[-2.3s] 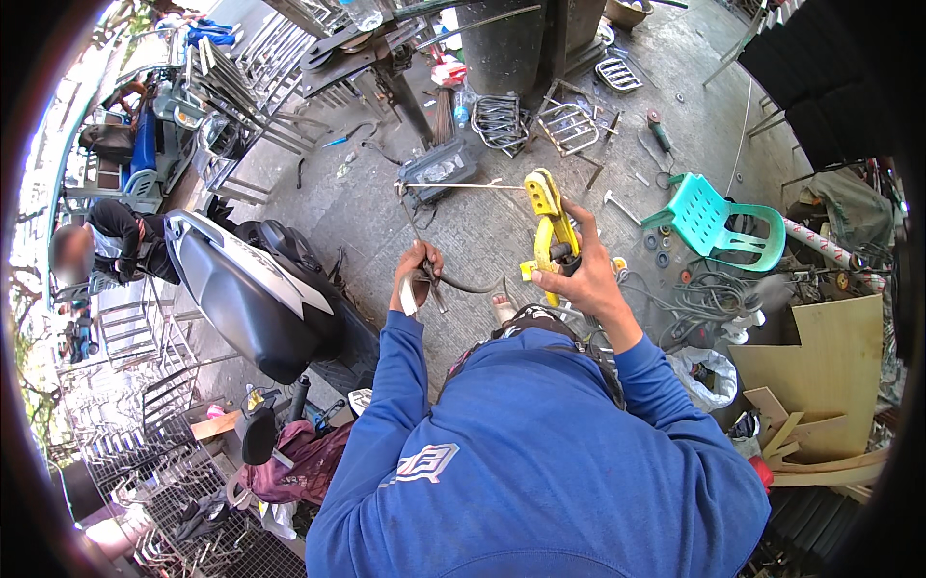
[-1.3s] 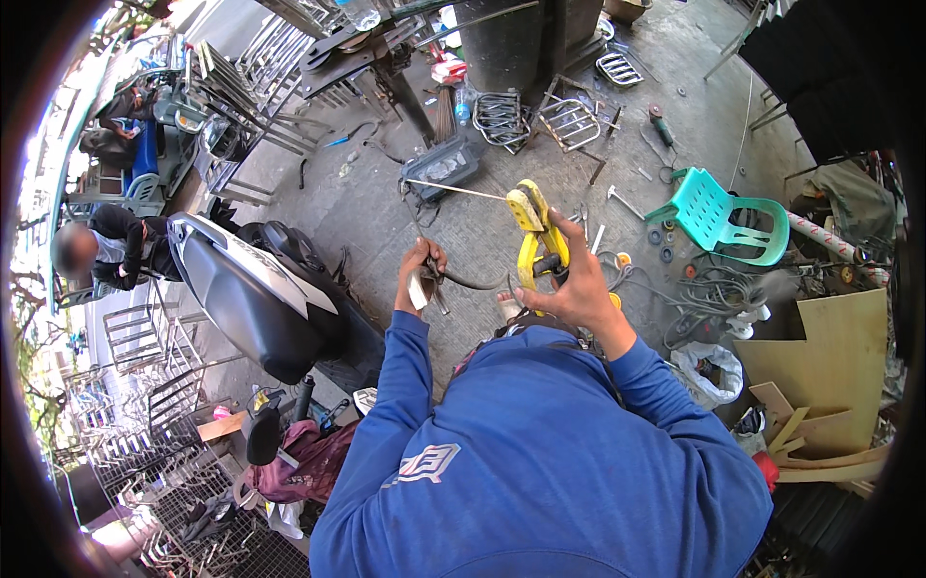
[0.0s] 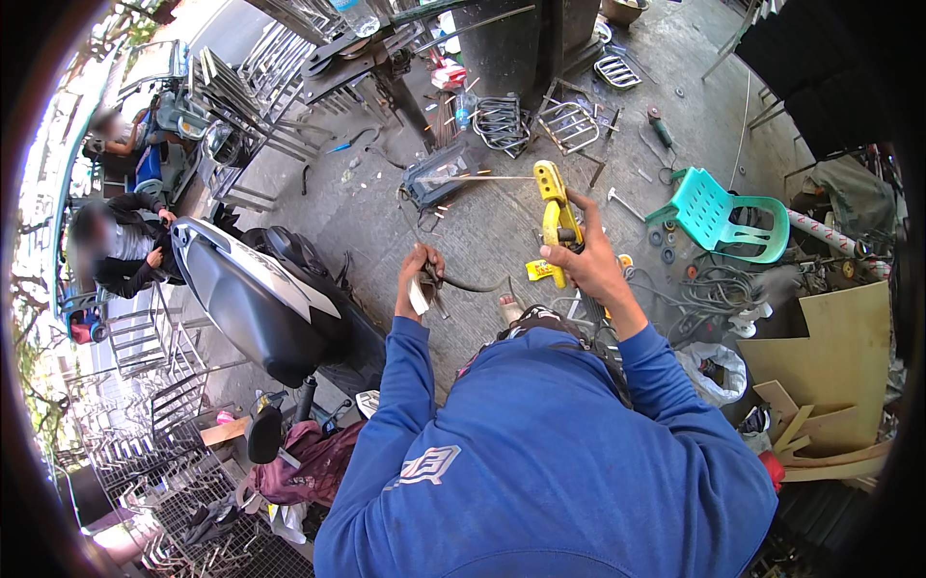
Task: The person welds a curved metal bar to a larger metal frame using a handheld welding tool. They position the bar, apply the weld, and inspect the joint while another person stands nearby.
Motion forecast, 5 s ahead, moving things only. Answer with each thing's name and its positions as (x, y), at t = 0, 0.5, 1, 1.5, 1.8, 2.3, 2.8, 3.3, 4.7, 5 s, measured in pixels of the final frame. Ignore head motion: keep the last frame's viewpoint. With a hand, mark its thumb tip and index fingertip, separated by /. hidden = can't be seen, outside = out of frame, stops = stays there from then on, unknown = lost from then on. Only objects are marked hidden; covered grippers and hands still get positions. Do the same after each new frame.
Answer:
yellow electrode holder with welding rod: (556, 214) (555, 215) (554, 214) (554, 213) (552, 214) (578, 214) (573, 209) (545, 216) (597, 237) (590, 223)
curved shiny metal bar: (418, 295) (419, 293) (419, 294) (419, 295) (421, 294) (459, 272) (452, 267) (445, 247) hidden (437, 246)
thin hooked metal rod on a cable: (409, 221) (409, 220) (410, 219) (410, 220) (412, 220) (438, 223) (447, 214) (441, 189) hidden (460, 182)
left hand: (416, 242)/(431, 260) (414, 242)/(430, 260) (416, 241)/(432, 260) (417, 242)/(432, 261) (418, 240)/(433, 259) (444, 238)/(455, 250) (450, 229)/(461, 248) (445, 209)/(457, 227) (460, 199)/(468, 219) (455, 196)/(465, 220)
right hand: (542, 252)/(567, 196) (544, 254)/(565, 196) (543, 254)/(565, 198) (542, 254)/(565, 196) (541, 254)/(563, 196) (581, 212)/(573, 201) (574, 222)/(578, 187) (524, 257)/(565, 189) (565, 260)/(613, 207) (560, 267)/(612, 210)

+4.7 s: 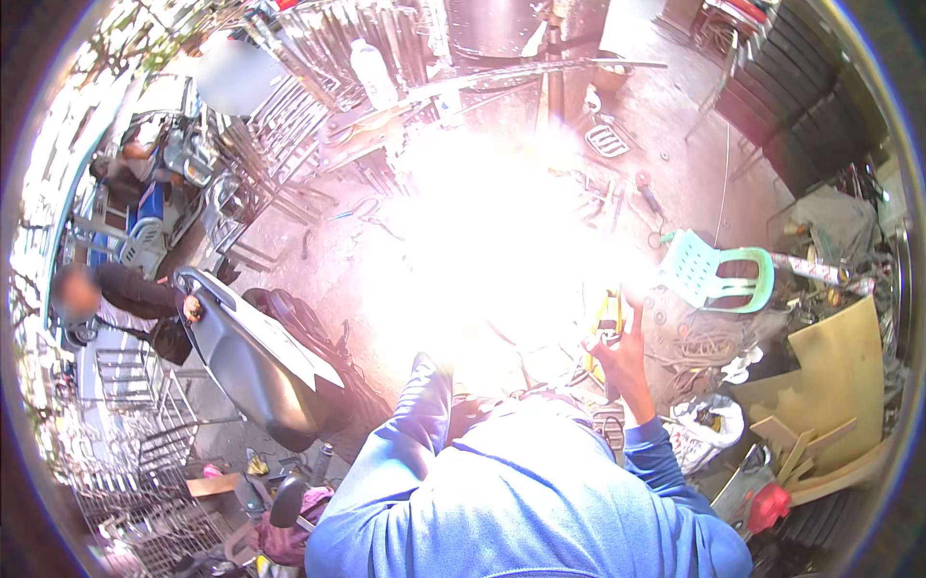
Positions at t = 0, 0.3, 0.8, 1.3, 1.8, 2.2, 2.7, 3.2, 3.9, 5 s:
yellow electrode holder with welding rod: (608, 315) (601, 303) (616, 304) (609, 294) (610, 289) (633, 276) (601, 311) (571, 379) (468, 474) (399, 514)
curved shiny metal bar: hidden (454, 324) (455, 321) (457, 319) (461, 318) (447, 320) (443, 375) (452, 474) (397, 518) (395, 519)
thin hooked metal rod on a cable: hidden (476, 264) hidden hidden hidden (441, 254) (410, 320) (378, 444) (345, 498) (348, 495)
left hand: (476, 280)/(482, 298) (471, 277)/(479, 299) (477, 279)/(483, 299) (477, 278)/(485, 296) (478, 277)/(485, 296) (442, 275)/(455, 290) (420, 343)/(436, 348) (411, 466)/(426, 458) (368, 511)/(377, 506) (367, 507)/(372, 501)
right hand: (581, 338)/(619, 286) (577, 344)/(619, 289) (593, 336)/(626, 285) (586, 333)/(621, 281) (588, 326)/(626, 277) (606, 301)/(648, 259) (573, 341)/(619, 287) (556, 402)/(588, 335) (492, 513)/(462, 444) (439, 542)/(387, 502)

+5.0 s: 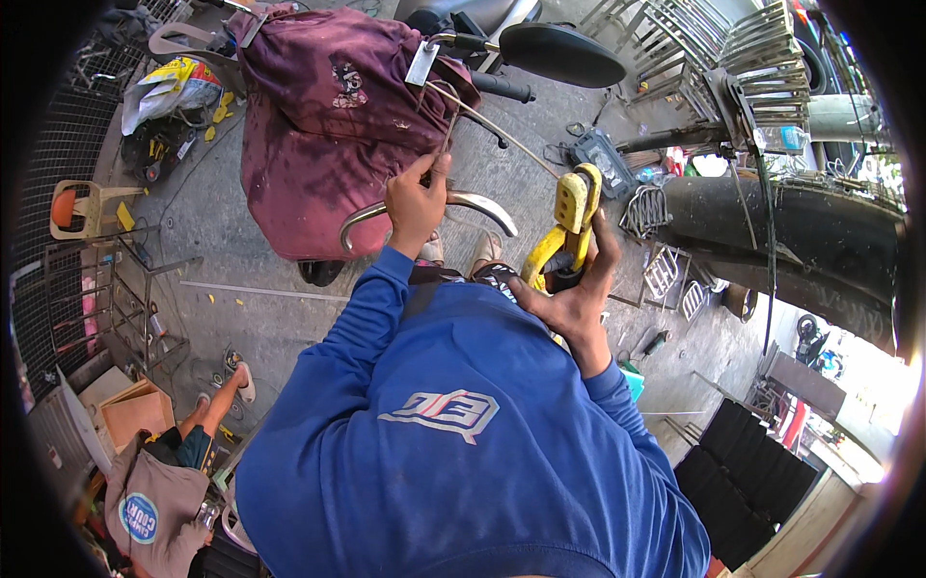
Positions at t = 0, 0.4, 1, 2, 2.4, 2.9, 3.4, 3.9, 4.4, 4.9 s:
yellow electrode holder with welding rod: (567, 227) (563, 224) (565, 221) (579, 231) (590, 239) (624, 239) (649, 237) (655, 235) (658, 240) (632, 210)
curved shiny metal bar: (431, 198) (432, 197) (432, 195) (434, 195) (433, 192) (427, 186) (425, 176) (425, 170) (378, 231) (328, 325)
thin hooked metal rod on a cable: (451, 126) (453, 123) (450, 124) (453, 122) (453, 117) (444, 113) (435, 108) (434, 106) (436, 125) hidden
left hand: (448, 157)/(442, 160) (448, 155)/(443, 158) (440, 158)/(441, 152) (448, 155)/(443, 157) (447, 152)/(443, 156) (436, 149)/(435, 151) (428, 142)/(430, 146) (427, 138)/(427, 140) (332, 233)/(366, 225) (322, 322)/(336, 338)
right hand: (510, 285)/(596, 211) (507, 284)/(590, 210) (509, 279)/(593, 205) (520, 285)/(605, 215) (537, 289)/(617, 223) (582, 290)/(645, 223) (606, 277)/(675, 220) (616, 274)/(676, 217) (634, 281)/(669, 219) (602, 215)/(635, 199)

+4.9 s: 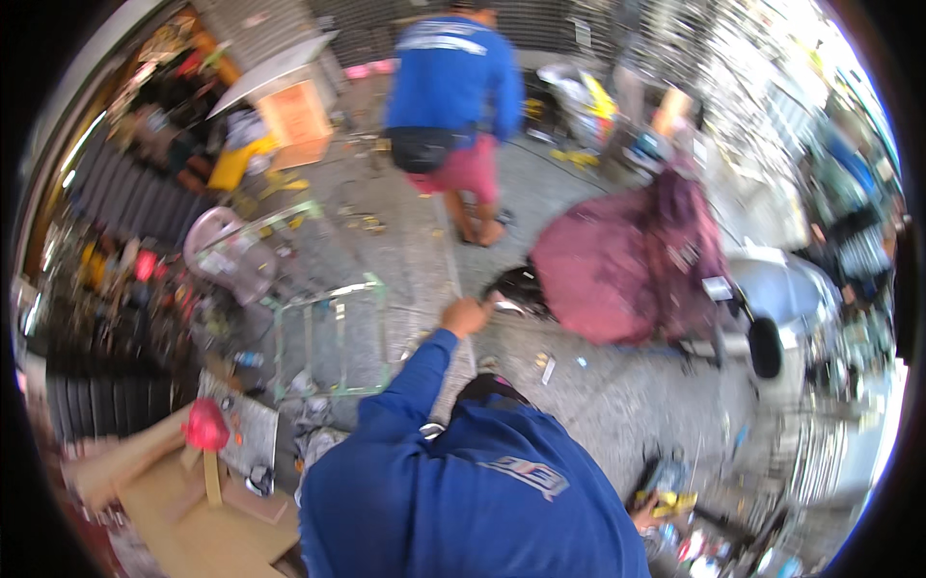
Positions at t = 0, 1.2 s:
yellow electrode holder with welding rod: (666, 504) (643, 485)
curved shiny metal bar: (489, 303) (575, 356)
left hand: (497, 296)/(472, 314) (575, 370)/(610, 353)
right hand: (651, 485)/(673, 502) (631, 485)/(636, 478)

